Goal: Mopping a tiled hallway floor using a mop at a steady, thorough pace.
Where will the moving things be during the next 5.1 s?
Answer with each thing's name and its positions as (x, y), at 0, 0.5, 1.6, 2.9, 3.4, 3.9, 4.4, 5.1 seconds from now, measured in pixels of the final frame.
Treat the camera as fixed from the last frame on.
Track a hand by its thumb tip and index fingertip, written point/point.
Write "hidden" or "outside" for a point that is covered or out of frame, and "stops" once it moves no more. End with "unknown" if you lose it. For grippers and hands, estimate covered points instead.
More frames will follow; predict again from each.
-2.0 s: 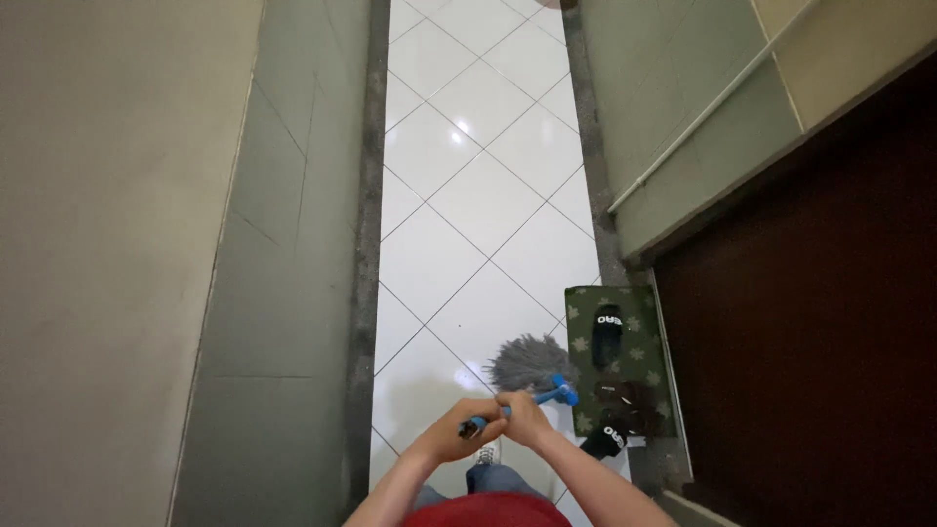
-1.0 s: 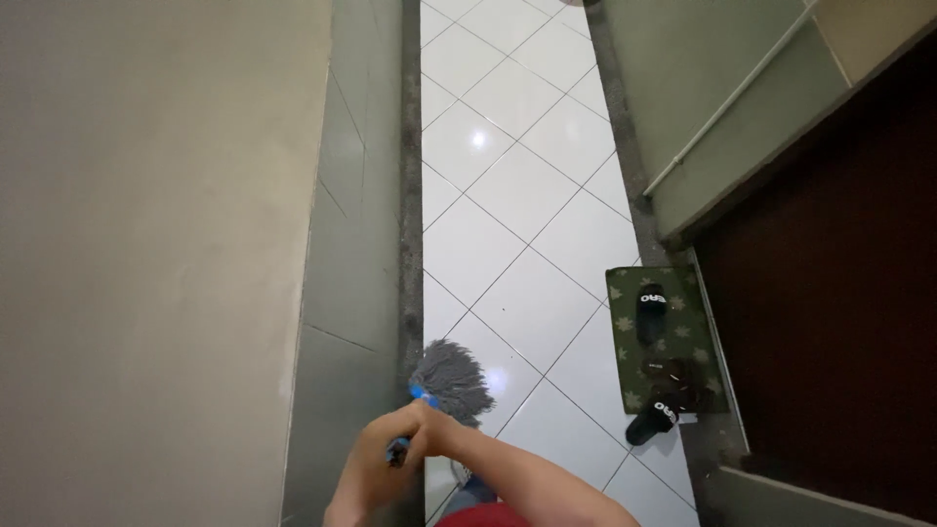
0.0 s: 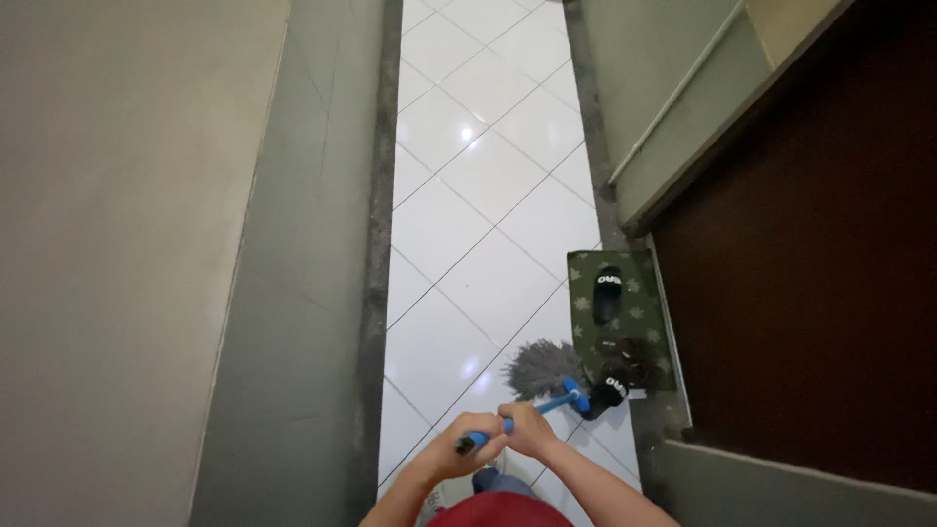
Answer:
blue-handled mop with gray strings: (564, 397) (404, 440) outside outside outside outside outside outside
left hand: (506, 437)/(488, 449) outside outside outside outside outside outside outside
right hand: (503, 426)/(514, 428) (363, 506)/(366, 505) outside outside outside outside outside outside

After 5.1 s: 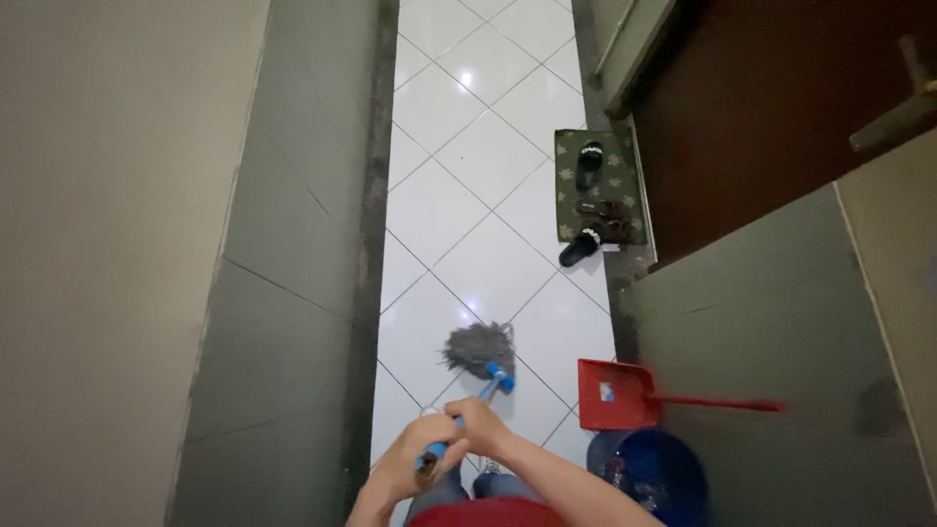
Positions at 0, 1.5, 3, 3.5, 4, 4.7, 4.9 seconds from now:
blue-handled mop with gray strings: (495, 381) (385, 514) outside outside outside outside outside
left hand: (468, 439)/(448, 461) outside outside outside outside outside outside
right hand: (453, 432)/(463, 430) outside outside outside outside outside outside

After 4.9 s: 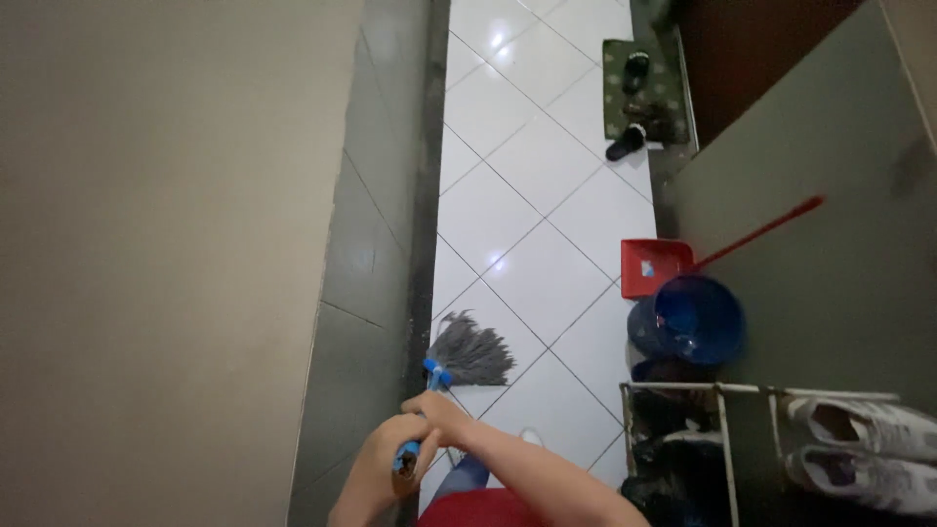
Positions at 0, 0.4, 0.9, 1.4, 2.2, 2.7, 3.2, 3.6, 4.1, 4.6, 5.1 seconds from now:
blue-handled mop with gray strings: (438, 375) (521, 406) (647, 439) (561, 493) outside outside outside outside outside outside outside
left hand: (441, 436)/(429, 457) (508, 474)/(477, 489) (620, 523)/outside outside outside outside outside outside outside outside outside
right hand: (401, 429)/(423, 427) (476, 463)/(480, 461) (584, 481)/(596, 481) outside outside outside outside outside outside outside outside

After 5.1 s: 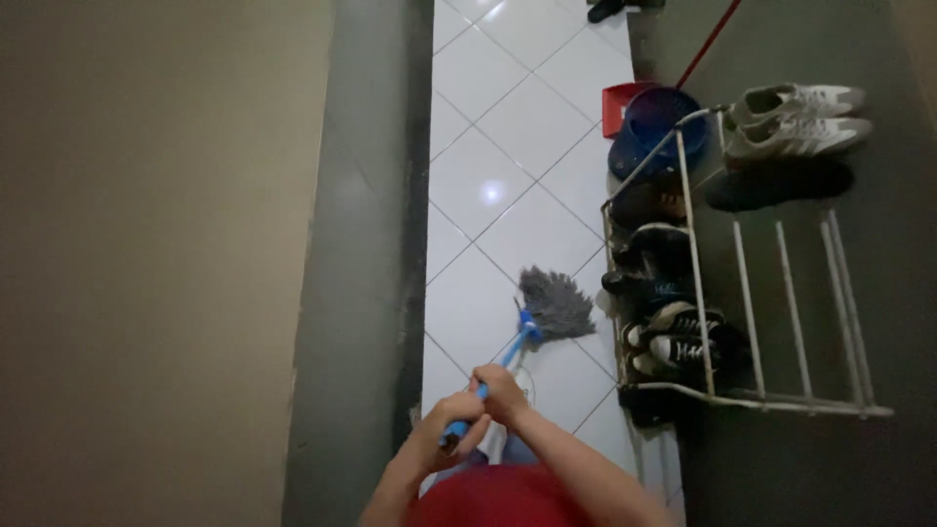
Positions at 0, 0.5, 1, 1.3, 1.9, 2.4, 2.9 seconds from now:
blue-handled mop with gray strings: (526, 331) (421, 395) (555, 416) (626, 434) (555, 507) outside outside
left hand: (487, 416)/(460, 435) (429, 480)/(434, 483) outside outside outside outside outside
right hand: (475, 391)/(478, 394) (392, 457)/(406, 459) (505, 475)/(523, 483) (567, 479)/(577, 494) outside outside outside

